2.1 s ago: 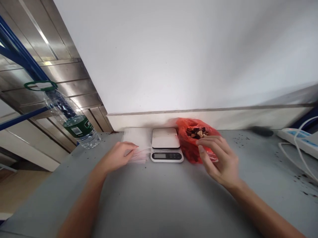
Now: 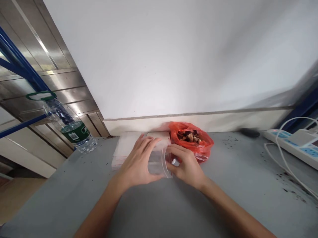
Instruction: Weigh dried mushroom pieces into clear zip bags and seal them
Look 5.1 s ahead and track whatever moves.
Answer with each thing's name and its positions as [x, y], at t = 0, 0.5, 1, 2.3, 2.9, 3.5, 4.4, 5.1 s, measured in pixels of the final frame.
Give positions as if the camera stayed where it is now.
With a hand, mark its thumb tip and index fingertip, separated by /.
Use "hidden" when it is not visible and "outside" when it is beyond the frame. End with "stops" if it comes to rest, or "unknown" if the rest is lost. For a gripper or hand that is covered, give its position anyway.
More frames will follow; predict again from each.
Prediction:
clear zip bag: [159, 161] [153, 156] [153, 152] [178, 146] [165, 140] [158, 131] [166, 138] [169, 139]
dark dried mushroom piece: hidden hidden hidden [190, 135] [182, 132] hidden hidden hidden
left hand: [163, 175]/[163, 140] [158, 169]/[159, 143] [155, 163]/[155, 139] [182, 159]/[181, 137] [173, 149]/[173, 128] [166, 137]/[160, 124] [171, 148]/[168, 129] [180, 147]/[176, 127]
right hand: [162, 158]/[161, 158] [163, 151]/[171, 152] [180, 133]/[181, 137] [197, 139]/[197, 137] [186, 129]/[185, 131] [191, 140]/[193, 142] [193, 141]/[189, 145] [187, 135]/[180, 139]

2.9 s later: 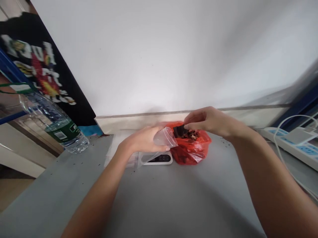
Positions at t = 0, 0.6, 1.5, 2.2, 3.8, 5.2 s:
clear zip bag: [162, 141] [155, 131] [163, 138] [166, 139] [123, 118] [144, 122]
dark dried mushroom piece: [179, 131] hidden hidden hidden [126, 127] [141, 124]
brown dried mushroom piece: hidden hidden [182, 136] [184, 133] [123, 119] hidden
left hand: [170, 149]/[170, 126] [163, 137]/[157, 123] [168, 148]/[165, 128] [177, 147]/[173, 126] [125, 124]/[128, 119] [142, 128]/[147, 124]
right hand: [184, 128]/[183, 130] [189, 139]/[191, 141] [191, 141]/[186, 145] [185, 135]/[178, 138] [188, 170]/[161, 158] [184, 144]/[187, 142]

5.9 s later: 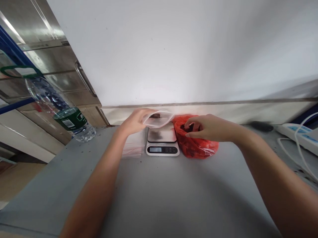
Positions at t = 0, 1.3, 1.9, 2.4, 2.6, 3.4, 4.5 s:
clear zip bag: [158, 120] [160, 132] [160, 132] [160, 132] [160, 132] [180, 118] [183, 118]
dark dried mushroom piece: [156, 116] [158, 128] [158, 128] [158, 128] [158, 128] [171, 116] [162, 120]
brown dried mushroom piece: hidden hidden hidden hidden hidden [163, 111] [171, 122]
left hand: [150, 123]/[162, 116] [144, 121]/[153, 114] [145, 121]/[154, 116] [145, 121]/[152, 117] [145, 119]/[152, 116] [162, 115]/[160, 100] [170, 121]/[168, 118]
right hand: [185, 135]/[191, 136] [191, 129]/[191, 131] [190, 129]/[190, 131] [176, 151]/[169, 151] [175, 144]/[168, 144] [195, 112]/[197, 116] [183, 130]/[189, 128]

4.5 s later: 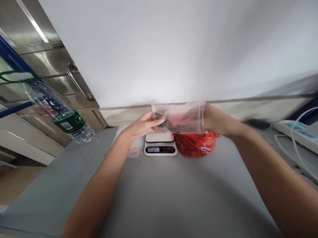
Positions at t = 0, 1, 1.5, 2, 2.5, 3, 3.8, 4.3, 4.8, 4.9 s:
clear zip bag: [179, 118] [183, 122] [182, 123] [178, 120] [174, 118] [173, 118] [182, 114] [195, 107] [198, 110] [198, 111]
dark dried mushroom piece: [159, 120] [168, 126] [165, 127] [162, 125] [156, 126] [155, 126] [164, 115] [185, 101] [191, 117] [193, 120]
brown dried mushroom piece: [167, 122] [169, 119] [174, 123] [176, 122] [171, 124] [170, 124] [184, 118] hidden hidden hidden
left hand: [166, 121]/[165, 118] [171, 129]/[168, 133] [171, 130]/[166, 130] [168, 130]/[165, 129] [163, 123]/[163, 120] [159, 121]/[161, 119] [166, 113]/[167, 111] [191, 98]/[189, 101] unknown
right hand: [179, 130]/[185, 128] [176, 133]/[168, 124] unknown

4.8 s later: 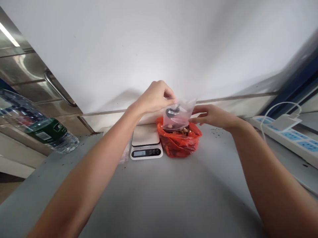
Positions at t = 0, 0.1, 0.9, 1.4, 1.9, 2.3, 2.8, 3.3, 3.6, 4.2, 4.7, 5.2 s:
clear zip bag: [177, 113] [178, 114] [164, 109] [137, 118] [142, 138] [143, 140] [143, 140] [143, 140] [143, 140] [143, 140] [143, 140] [145, 113]
right hand: [186, 121]/[182, 117] [185, 120]/[182, 119] [171, 114]/[180, 117] [154, 120]/[148, 124] [151, 152]/[147, 153] [159, 137]/[147, 138] [162, 135]/[153, 137] [177, 159]/[160, 160] [180, 160]/[158, 157] [176, 158]/[163, 163] [152, 148]/[147, 145] [157, 107]/[161, 112]

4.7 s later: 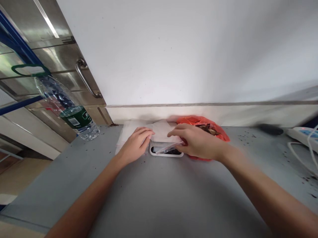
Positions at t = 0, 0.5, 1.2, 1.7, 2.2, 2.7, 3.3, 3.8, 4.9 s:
clear zip bag: [164, 136] [173, 108] [175, 115] [172, 130] [175, 129] [172, 127] [179, 130] [178, 124] [179, 130]
dark dried mushroom piece: hidden hidden hidden hidden hidden [203, 126] [192, 123] hidden hidden
left hand: [150, 135]/[156, 137] [147, 119]/[146, 112] [158, 110]/[156, 106] [171, 127]/[168, 132] [186, 151]/[183, 104] [182, 146]/[177, 116] [193, 146]/[187, 117] [191, 134]/[180, 113] [195, 142]/[184, 120]
right hand: [175, 145]/[168, 142] [194, 102]/[194, 108] [191, 119]/[185, 106] [176, 132]/[171, 124] [178, 127]/[179, 125] [201, 131]/[202, 128] [195, 128]/[192, 126] [201, 134]/[201, 135] [210, 132]/[204, 135]

